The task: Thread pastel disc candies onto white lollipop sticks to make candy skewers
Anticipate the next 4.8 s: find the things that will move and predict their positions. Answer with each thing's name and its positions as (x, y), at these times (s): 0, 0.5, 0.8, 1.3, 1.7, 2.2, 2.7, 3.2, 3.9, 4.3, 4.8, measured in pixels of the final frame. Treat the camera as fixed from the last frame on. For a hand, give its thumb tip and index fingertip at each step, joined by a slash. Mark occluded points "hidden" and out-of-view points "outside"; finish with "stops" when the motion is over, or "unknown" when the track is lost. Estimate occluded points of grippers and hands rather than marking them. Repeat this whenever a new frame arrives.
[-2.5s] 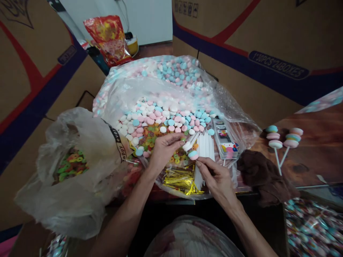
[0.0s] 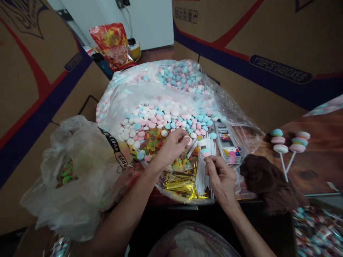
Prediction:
candy skewer with blue-pink and white discs: (205, 152) (207, 153) (207, 156) (197, 161) (178, 173) (175, 173) (170, 173) (172, 170) (321, 148) (323, 152) (315, 154)
pink disc candy: (189, 141) (189, 148) (182, 149) (170, 151) (163, 149) (161, 151) (162, 155) (169, 157) (323, 130) (332, 143) (323, 145)
pink disc candy: hidden hidden hidden hidden hidden hidden hidden hidden (179, 140) (178, 142) (179, 148)
left hand: (189, 138)/(190, 140) (191, 146)/(192, 148) (190, 152)/(194, 151) (175, 149)/(171, 144) (170, 150)/(167, 144) (167, 153)/(167, 143) (164, 153)/(168, 148) (171, 157)/(176, 151) (174, 140)/(178, 135) (178, 141)/(180, 140) (180, 149)/(182, 146)
right hand: (208, 160)/(205, 163) (208, 161)/(205, 162) (215, 172)/(214, 168) (206, 174)/(206, 168) (189, 180)/(184, 177) (185, 177)/(184, 180) (180, 176)/(182, 184) (181, 172)/(183, 182) (315, 158)/(309, 155) (272, 152)/(269, 147) (213, 158)/(212, 155)

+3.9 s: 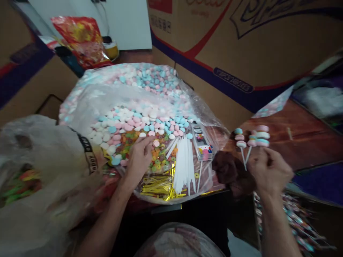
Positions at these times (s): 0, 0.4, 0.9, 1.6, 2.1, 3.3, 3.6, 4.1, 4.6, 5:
pink disc candy: (263, 128) (267, 138) stops
white lollipop stick: hidden hidden (187, 153) (180, 154) (175, 161) (159, 167) (156, 167) (176, 161) (174, 162) (173, 163)
pink disc candy: (156, 143) (155, 145) (156, 151) (150, 141) hidden (150, 156) (154, 163) (173, 157) (171, 158) (170, 160)
left hand: (150, 143)/(155, 137) (155, 143)/(158, 143) (157, 151)/(160, 148) (149, 142)/(151, 139) (147, 141)/(155, 139) (148, 156)/(154, 151) (153, 165)/(159, 155) (155, 148)/(158, 147) (152, 146)/(155, 147) (157, 148)/(161, 153)
right hand: (260, 150)/(257, 149) (232, 148)/(231, 144) (189, 158)/(188, 155) (182, 161)/(181, 162) (178, 164)/(175, 166) (161, 172)/(158, 173) (155, 168)/(154, 174) (176, 163)/(174, 165) (174, 165)/(172, 166) (174, 166)/(171, 168)

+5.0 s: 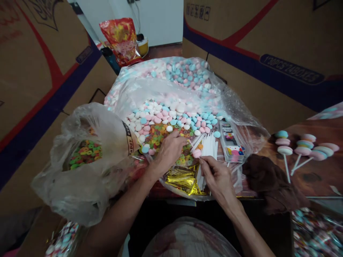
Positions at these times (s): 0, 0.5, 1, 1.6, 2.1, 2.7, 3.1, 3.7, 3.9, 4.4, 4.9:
white lollipop stick: (199, 158) (200, 157) (195, 159) (193, 159) (193, 159) (210, 151) (212, 151) (213, 151) (214, 152) (205, 156) (202, 156)
pink disc candy: (197, 153) (198, 152) (192, 154) (190, 155) (190, 154) (208, 146) (211, 147) (212, 147) (212, 147) (203, 151) (200, 151)
red-orange gummy ring: hidden hidden (182, 139) (179, 140) (185, 145) (206, 141) (209, 141) (210, 141) (210, 141) (201, 146) (199, 147)
left hand: (184, 141)/(186, 146) (185, 146)/(190, 147) (186, 138)/(182, 139) (180, 135)/(180, 134) (187, 142)/(182, 137) (197, 129)/(201, 129) (197, 128)/(199, 129) (203, 129)/(205, 126) (204, 125)/(207, 124) (193, 131)/(193, 127) (191, 134)/(194, 130)
right hand: (201, 160)/(196, 162) (203, 160)/(198, 161) (197, 162)/(192, 162) (195, 162)/(190, 164) (195, 161)/(191, 165) (211, 151)/(208, 157) (214, 152)/(210, 157) (214, 153)/(210, 155) (215, 153)/(210, 156) (206, 157)/(203, 160) (203, 156)/(202, 165)

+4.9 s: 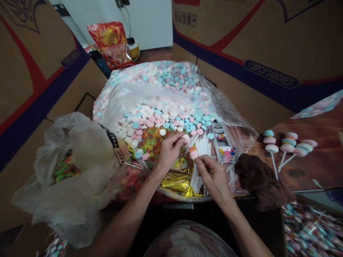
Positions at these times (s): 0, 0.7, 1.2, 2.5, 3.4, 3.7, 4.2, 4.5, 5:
white lollipop stick: (196, 159) (192, 157) (202, 155) (199, 157) (193, 156) (194, 157) (193, 156) (192, 159) (202, 159)
pink disc candy: (194, 154) (191, 153) (201, 152) (197, 153) (191, 152) (191, 153) (190, 153) (189, 155) (200, 154)
red-orange gummy ring: (192, 150) (197, 149) (200, 148) (196, 149) (188, 149) (188, 149) (187, 149) (187, 151) (196, 149)
pink and white disc candy: (186, 138) (189, 148) (199, 145) (195, 145) (185, 144) (185, 145) (184, 145) (184, 148) (198, 147)
yellow-green gummy ring: hidden hidden hidden hidden (178, 135) (178, 136) (181, 139) (181, 143) (196, 142)
left hand: (185, 138)/(187, 134) (187, 149)/(192, 144) (184, 134)/(187, 136) (179, 138)/(185, 140) (181, 139)/(180, 133) (181, 139)/(180, 134) (181, 137)/(180, 137) (184, 141)/(176, 137) (201, 139)/(193, 137)
right hand: (197, 159)/(196, 168) (191, 154)/(192, 164) (203, 156)/(202, 164) (200, 158)/(199, 165) (196, 159)/(191, 158) (196, 160)/(192, 159) (195, 159)/(191, 159) (194, 161)/(191, 165) (203, 159)/(199, 162)

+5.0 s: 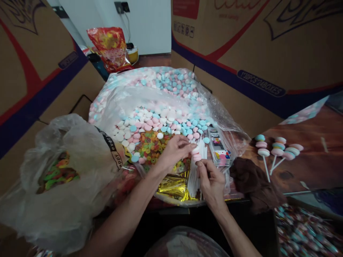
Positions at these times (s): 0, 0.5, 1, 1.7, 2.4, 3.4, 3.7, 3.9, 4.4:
white lollipop stick: (198, 162) (206, 157) (206, 157) (201, 160) (191, 164) (190, 163) (189, 161) (187, 159) (239, 158)
pink disc candy: (197, 158) (204, 153) (204, 152) (198, 155) (189, 158) (187, 158) (188, 156) (185, 155) (235, 153)
red-orange gummy ring: (193, 152) (203, 149) (202, 148) (197, 150) (187, 154) (185, 154) (186, 153) (184, 152) hidden
pink and white disc candy: (195, 151) (201, 145) (201, 144) (195, 147) (184, 151) (183, 151) (184, 150) (182, 150) (231, 145)
yellow-green gummy ring: (193, 146) (199, 141) (199, 140) (193, 143) (181, 147) (181, 147) hidden hidden hidden
pastel pink disc candy: hidden hidden hidden (178, 138) (177, 139) (179, 143) (181, 145) (181, 145) (227, 137)
left hand: (197, 142)/(189, 141) (187, 138)/(191, 136) (189, 133)/(194, 133) (182, 139)/(180, 135) (175, 136)/(176, 134) (178, 143)/(182, 139) (180, 145)/(184, 141) (180, 146)/(184, 141) (174, 136)/(173, 133)
right hand: (199, 163)/(195, 166) (206, 159)/(203, 164) (206, 159)/(203, 164) (201, 161)/(199, 166) (193, 164)/(189, 167) (190, 163)/(189, 169) (190, 160)/(189, 167) (188, 159)/(188, 167) (239, 161)/(231, 164)

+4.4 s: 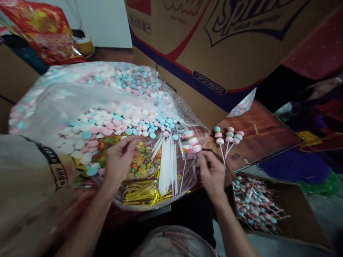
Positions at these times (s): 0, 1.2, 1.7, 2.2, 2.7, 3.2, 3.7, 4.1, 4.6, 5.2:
white lollipop stick: (198, 153) (226, 152) stops
pink disc candy: (196, 148) (224, 139) stops
pink and white disc candy: (193, 141) (223, 134) stops
pastel pink disc candy: (189, 134) (222, 130) stops
white lollipop stick: hidden hidden (174, 152) (175, 151) (174, 151) (172, 153) (159, 158) (154, 154) (160, 155) (163, 161)
blue disc candy: hidden hidden hidden hidden hidden (156, 132) (150, 143) (148, 146) (159, 151) (161, 158)
left hand: (138, 140)/(139, 137) (154, 138)/(158, 135) (155, 137)/(161, 133) (156, 131)/(160, 128) (157, 132)/(162, 133) (157, 135)/(159, 127) (153, 145)/(152, 139) (148, 148)/(150, 142) (140, 149)/(146, 145) (140, 149)/(143, 146)
right hand: (200, 155)/(195, 158) (172, 156)/(172, 155) (176, 157)/(174, 155) (176, 157)/(173, 157) (175, 158)/(173, 158) (173, 159)/(171, 158) (164, 164)/(159, 160) (158, 160)/(153, 161) (161, 157)/(159, 161) (164, 164)/(162, 167)

